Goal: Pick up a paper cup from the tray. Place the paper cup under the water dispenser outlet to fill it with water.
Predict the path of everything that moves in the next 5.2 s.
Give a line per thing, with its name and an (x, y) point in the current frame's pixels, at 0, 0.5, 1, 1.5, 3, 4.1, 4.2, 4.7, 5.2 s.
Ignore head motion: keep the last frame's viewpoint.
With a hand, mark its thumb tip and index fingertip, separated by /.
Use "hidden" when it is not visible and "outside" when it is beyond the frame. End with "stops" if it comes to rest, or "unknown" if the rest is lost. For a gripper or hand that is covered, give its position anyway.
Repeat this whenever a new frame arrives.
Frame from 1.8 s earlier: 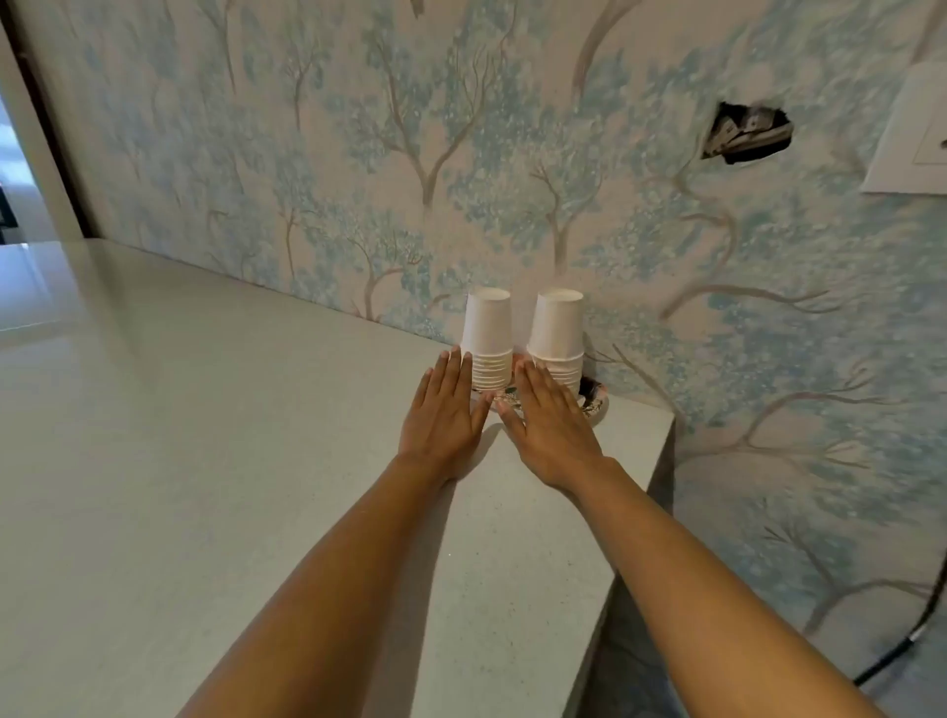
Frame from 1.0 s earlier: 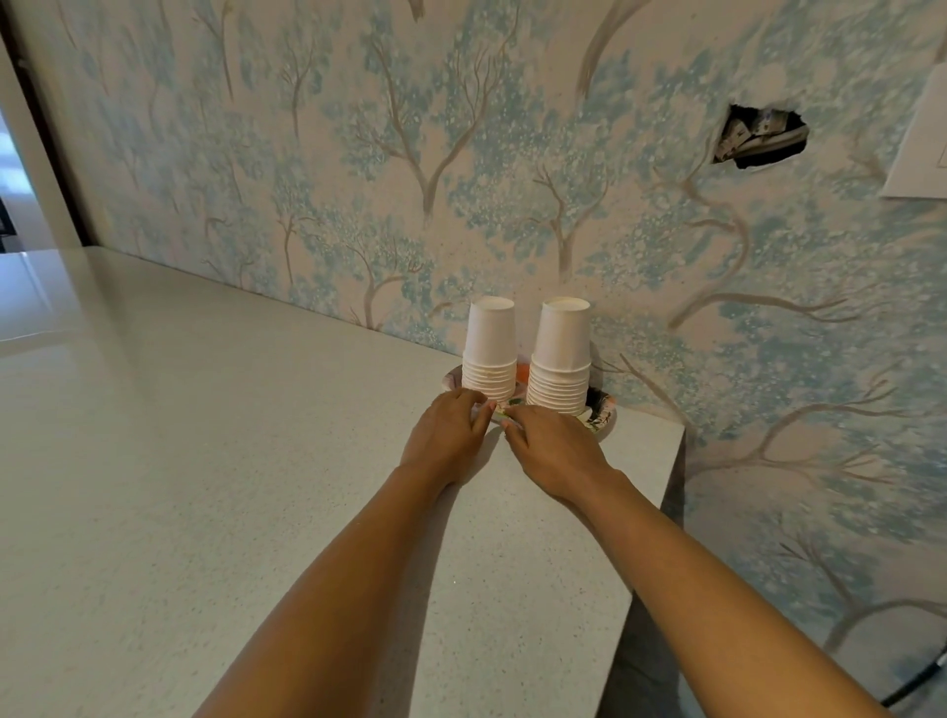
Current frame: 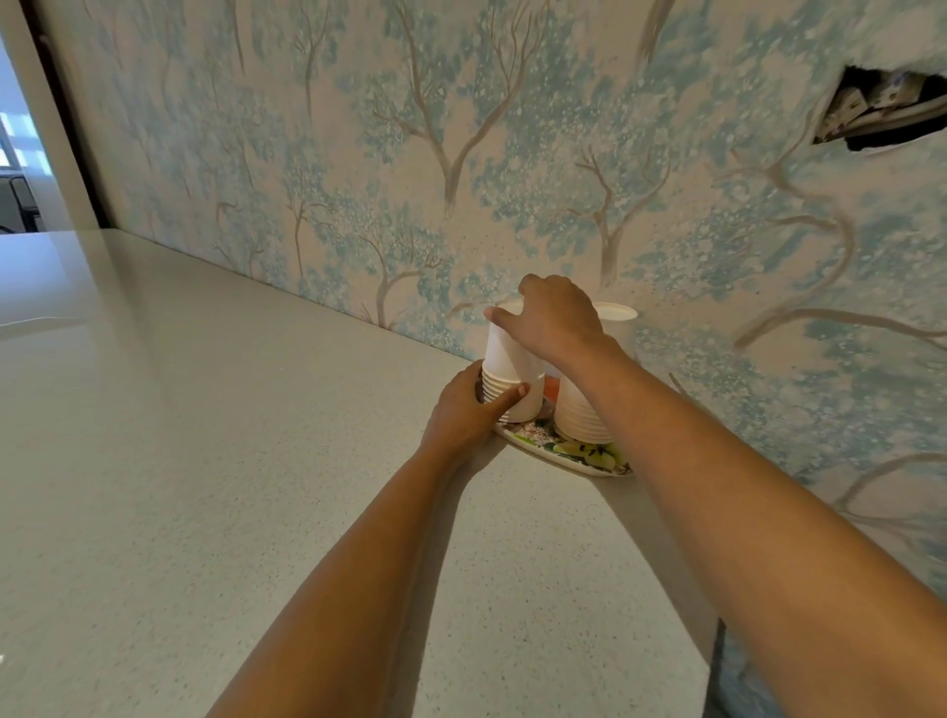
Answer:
white paper cup: (511, 343) (531, 254) (567, 278) (605, 365) hidden hidden hidden outside outside
left hand: (527, 386)/(508, 366) (525, 385)/(500, 359) (514, 293)/(513, 287) (661, 367)/(571, 310) unknown
right hand: (487, 304)/(524, 291) (553, 204)/(575, 194) (584, 296)/(614, 296) (561, 429)/(601, 352) unknown

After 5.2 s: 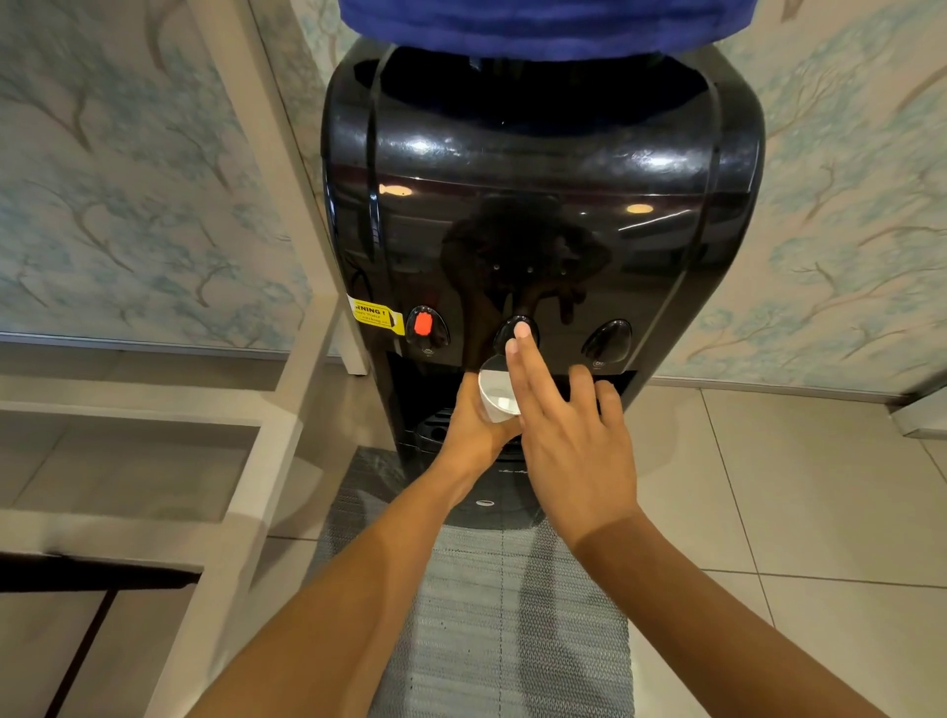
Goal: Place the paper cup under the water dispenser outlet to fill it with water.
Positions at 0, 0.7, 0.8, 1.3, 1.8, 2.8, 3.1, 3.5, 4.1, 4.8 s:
white paper cup: (500, 392) (504, 390) (502, 390) (504, 391) (503, 391) (504, 391) (503, 390) (504, 392) (505, 392) (480, 437)
left hand: (542, 414)/(510, 370) (548, 405)/(510, 369) (548, 405)/(508, 367) (549, 404)/(510, 358) (545, 409)/(512, 370) (549, 408)/(511, 359) (547, 412)/(512, 364) (549, 410)/(512, 367) (550, 413)/(511, 368) (514, 474)/(478, 405)
right hand: (545, 426)/(524, 336) (560, 418)/(523, 331) (558, 417)/(523, 331) (559, 416)/(525, 326) (554, 415)/(523, 325) (554, 421)/(525, 328) (557, 420)/(525, 328) (557, 419)/(525, 327) (560, 426)/(526, 336) (515, 498)/(538, 434)

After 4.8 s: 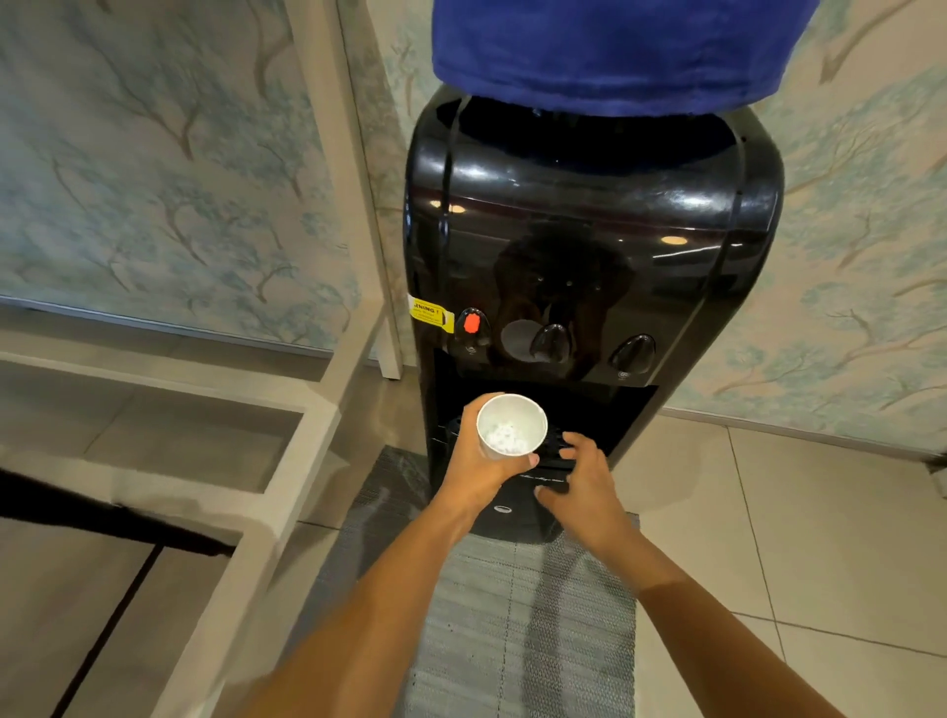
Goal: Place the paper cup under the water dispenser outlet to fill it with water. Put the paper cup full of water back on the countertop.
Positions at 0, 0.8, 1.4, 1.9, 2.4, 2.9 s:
white paper cup: (511, 429) (234, 135) outside outside outside outside
left hand: (538, 466)/(512, 401) (289, 186)/(197, 92) unknown
right hand: (536, 491)/(562, 436) (228, 222)/(259, 117) outside outside outside outside

